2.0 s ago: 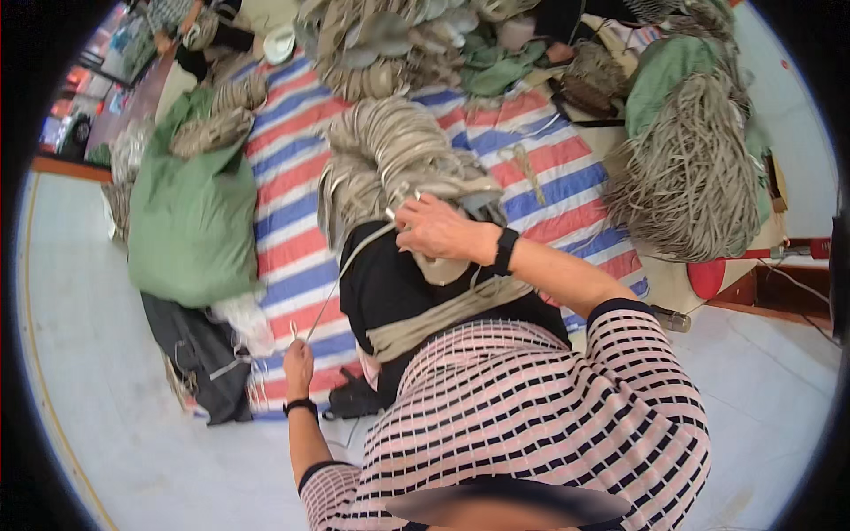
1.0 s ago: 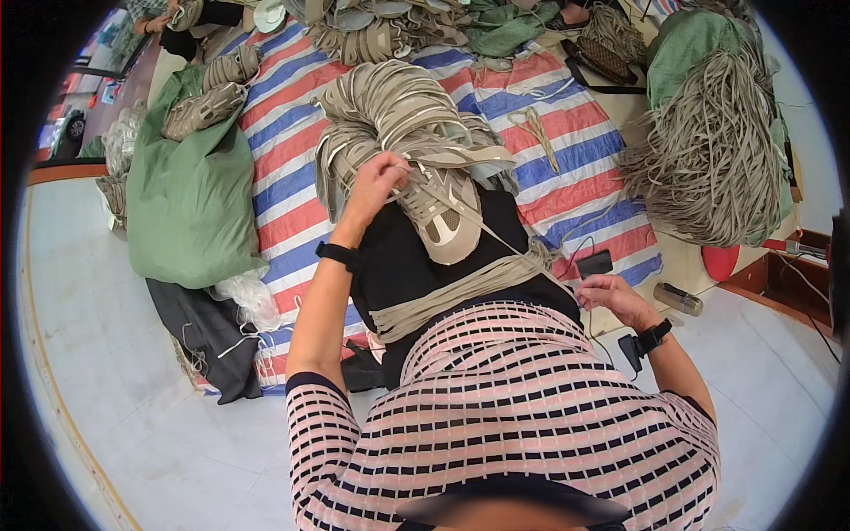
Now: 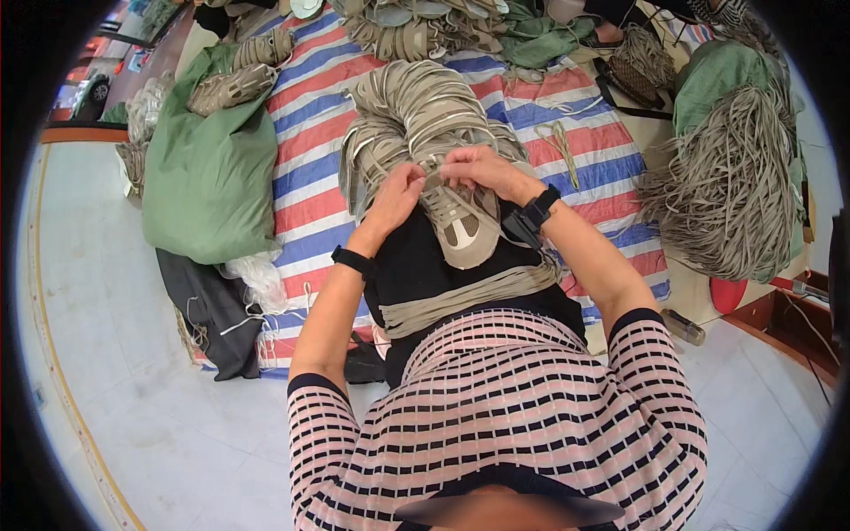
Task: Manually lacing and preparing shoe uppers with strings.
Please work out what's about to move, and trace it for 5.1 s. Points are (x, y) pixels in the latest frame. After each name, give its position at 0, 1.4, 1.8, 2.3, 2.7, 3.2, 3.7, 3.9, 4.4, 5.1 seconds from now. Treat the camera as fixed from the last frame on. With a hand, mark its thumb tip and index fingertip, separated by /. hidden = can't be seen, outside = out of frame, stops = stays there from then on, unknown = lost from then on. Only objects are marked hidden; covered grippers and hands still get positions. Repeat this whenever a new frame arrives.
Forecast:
left hand: (423, 180)/(422, 183) (432, 187)/(431, 178) (401, 196)/(404, 182) (431, 179)/(426, 186) (434, 189)/(430, 187) (423, 179)/(424, 192) (436, 189)/(432, 201) (436, 188)/(431, 193) (428, 185)/(420, 181) (426, 188)/(419, 183)
right hand: (444, 174)/(447, 180) (449, 182)/(450, 181) (456, 175)/(458, 172) (461, 199)/(473, 194) (456, 212)/(470, 211) (455, 194)/(469, 202) (454, 179)/(458, 175) (455, 177)/(459, 171) (453, 177)/(451, 177) (455, 181)/(457, 184)

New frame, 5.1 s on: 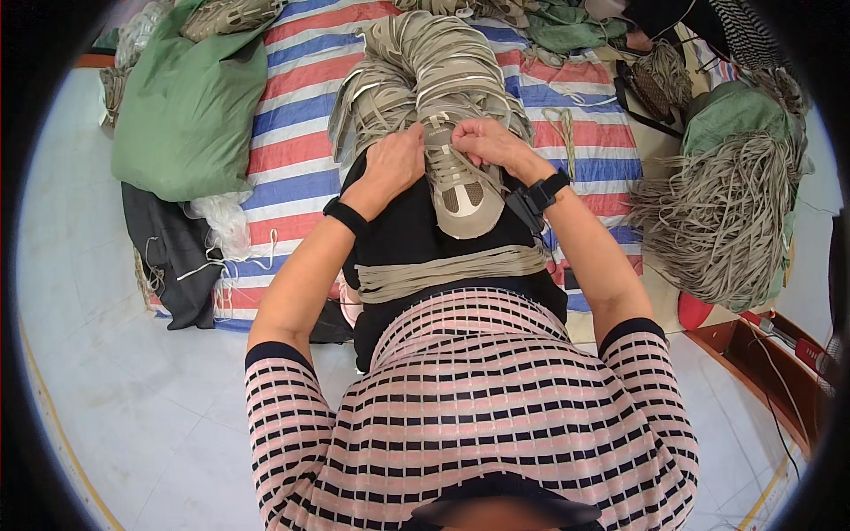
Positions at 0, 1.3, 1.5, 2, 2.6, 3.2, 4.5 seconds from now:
left hand: (423, 146)/(415, 140) (213, 280)/(214, 273) (244, 281)/(246, 272) (285, 184)/(282, 180) (415, 155)/(415, 152) (415, 160)/(416, 159) (417, 158)/(418, 164)
right hand: (455, 145)/(457, 149) (667, 181)/(662, 178) (655, 232)/(649, 228) (656, 184)/(653, 184) (440, 131)/(435, 130) (441, 145)/(430, 142) (443, 149)/(434, 145)

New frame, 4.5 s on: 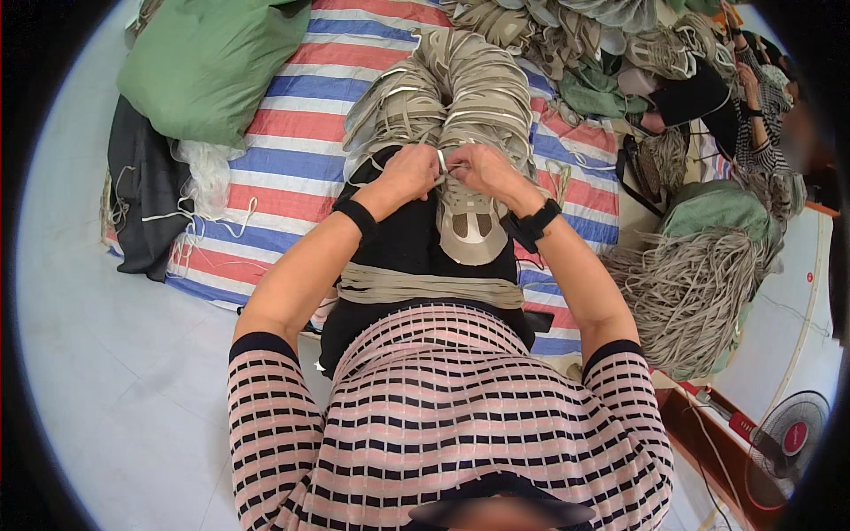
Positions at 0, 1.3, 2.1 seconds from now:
left hand: (429, 171)/(428, 178) (438, 167)/(440, 158) (422, 174)/(428, 162)
right hand: (457, 171)/(450, 164) (711, 204)/(705, 198) (464, 152)/(463, 151)

